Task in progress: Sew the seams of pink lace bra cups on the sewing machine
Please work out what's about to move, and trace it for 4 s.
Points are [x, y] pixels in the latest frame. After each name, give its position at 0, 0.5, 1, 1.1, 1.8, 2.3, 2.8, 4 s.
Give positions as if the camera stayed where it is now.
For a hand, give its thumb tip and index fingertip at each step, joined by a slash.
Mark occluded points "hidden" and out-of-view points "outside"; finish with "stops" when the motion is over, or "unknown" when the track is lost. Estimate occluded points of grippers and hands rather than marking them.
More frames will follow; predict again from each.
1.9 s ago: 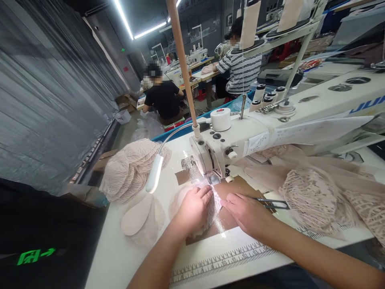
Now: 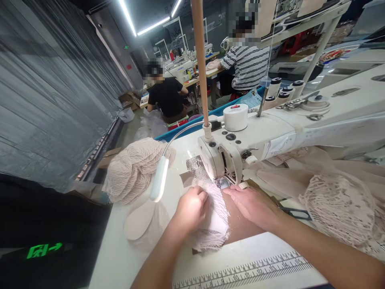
pink lace bra cup: [208, 215] [210, 217] [209, 212] [208, 210] [202, 197] [200, 193] stops
left hand: [207, 199]/[209, 201] [219, 206]/[223, 198] [218, 204]/[221, 191] [218, 203]/[222, 191] [217, 199]/[222, 193] [217, 200]/[218, 188] [218, 205]/[223, 196] [219, 206]/[221, 196]
right hand: [234, 193]/[223, 194] [235, 197]/[223, 196] [238, 201]/[222, 196] [238, 201]/[222, 196] [233, 197]/[222, 198] [235, 197]/[221, 193] [233, 199]/[221, 197] [235, 196]/[223, 193]

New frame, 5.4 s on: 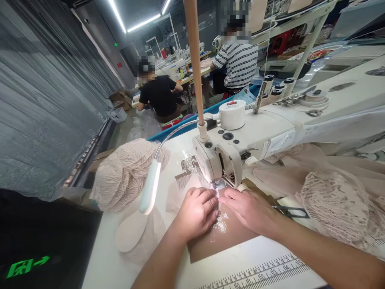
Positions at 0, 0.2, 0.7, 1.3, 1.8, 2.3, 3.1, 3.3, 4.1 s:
pink lace bra cup: [192, 197] [192, 197] [183, 192] [174, 185] stops
pink lace bra cup: [136, 232] [136, 232] [136, 232] [136, 232] [131, 246] outside [228, 239] [228, 237] [219, 225]
left hand: [218, 211]/[221, 200] [218, 210]/[222, 201] [209, 197]/[214, 189] [191, 183]/[193, 177] [136, 212]/[128, 210] outside/[169, 241] [217, 211]/[219, 208] [220, 214]/[222, 204] [216, 213]/[216, 189]
right hand: [232, 201]/[222, 203] [233, 203]/[224, 204] [231, 201]/[217, 196] [228, 199]/[216, 197] [227, 199]/[218, 197] [228, 199]/[219, 198] [229, 209]/[236, 219] [228, 205]/[223, 205] [226, 198]/[224, 201]

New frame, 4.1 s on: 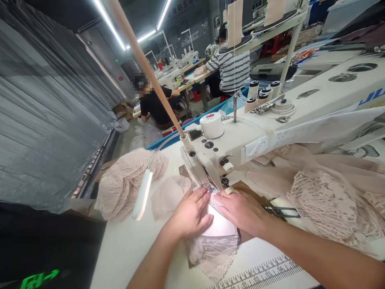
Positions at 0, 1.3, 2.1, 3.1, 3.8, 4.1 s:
pink lace bra cup: [214, 229] [202, 224] [201, 218] [198, 212] [194, 206] [194, 203]
left hand: [212, 217]/[212, 193] [208, 212]/[215, 204] [209, 206]/[215, 197] [207, 205]/[214, 196] [208, 216]/[208, 196] [204, 212]/[204, 219]
right hand: [221, 202]/[219, 205] [227, 203]/[217, 206] [227, 200]/[215, 200] [226, 200]/[215, 201] [226, 202]/[216, 205] [228, 209]/[219, 216]

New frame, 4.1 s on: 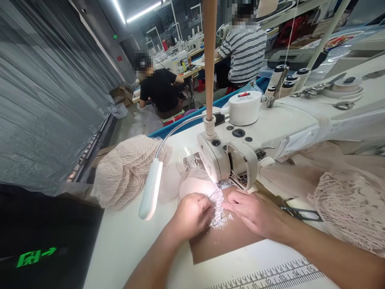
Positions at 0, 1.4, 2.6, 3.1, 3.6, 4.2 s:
left hand: [213, 208]/[212, 215] [220, 206]/[223, 192] [223, 220]/[228, 213] [223, 220]/[228, 212] [220, 207]/[223, 196] [218, 205]/[223, 195]
right hand: [239, 206]/[228, 213] [238, 201]/[224, 199] [243, 219]/[234, 223] [241, 217]/[235, 221] [243, 217]/[236, 223] [243, 211]/[229, 212]

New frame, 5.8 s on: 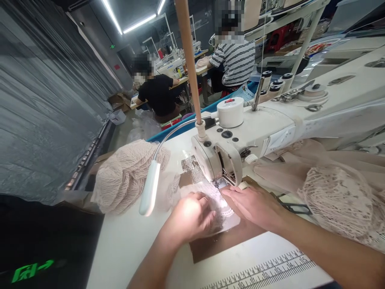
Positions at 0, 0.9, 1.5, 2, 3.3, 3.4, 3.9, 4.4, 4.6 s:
pink lace bra cup: [208, 209] [207, 206] [206, 205] [197, 197] [182, 191] [191, 208] [219, 241] [220, 251] [221, 258]
black thread snips: [294, 208] [294, 208] [294, 208] [294, 208] hidden hidden [265, 201] [263, 215] [241, 220]
left hand: [215, 213]/[213, 204] [218, 211]/[219, 192] [214, 206]/[219, 194] [211, 207]/[220, 195] [195, 194]/[201, 188] [200, 213]/[210, 214] [208, 221]/[198, 192] [211, 222]/[208, 214] [215, 227]/[215, 220]
right hand: [236, 195]/[225, 196] [235, 200]/[226, 203] [237, 209]/[237, 217] [236, 207]/[224, 207] [241, 211]/[232, 209] unknown

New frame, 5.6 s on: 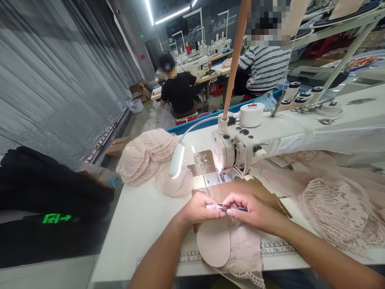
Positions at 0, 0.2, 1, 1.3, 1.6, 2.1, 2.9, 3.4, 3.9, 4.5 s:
pink lace bra cup: [176, 181] [176, 181] [176, 181] [176, 181] [176, 181] [176, 181] [188, 207] [199, 219] [206, 233] [209, 234]
pink lace bra cup: [223, 241] [222, 243] [228, 233] [229, 241] [221, 242] [222, 252] [228, 235] [267, 243] stops
black thread snips: [232, 208] [227, 208] [238, 202] [239, 207] [249, 208] [225, 216] [230, 241] [223, 203] [219, 198] [221, 199]
left hand: [227, 217]/[222, 219] [228, 222]/[217, 221] [197, 203]/[195, 202] [213, 214]/[212, 212] [216, 211]/[214, 217] [221, 219]/[211, 227] [195, 189]/[194, 179] [203, 192]/[202, 190] [215, 205]/[210, 204] [216, 205]/[210, 212]
right hand: [228, 209]/[226, 211] [224, 210]/[224, 213] [234, 206]/[239, 210] [234, 214]/[240, 217] [238, 205]/[233, 205] [220, 216]/[215, 216] [243, 234]/[237, 239] [213, 206]/[213, 201] [212, 200]/[213, 206] [216, 202]/[215, 203]

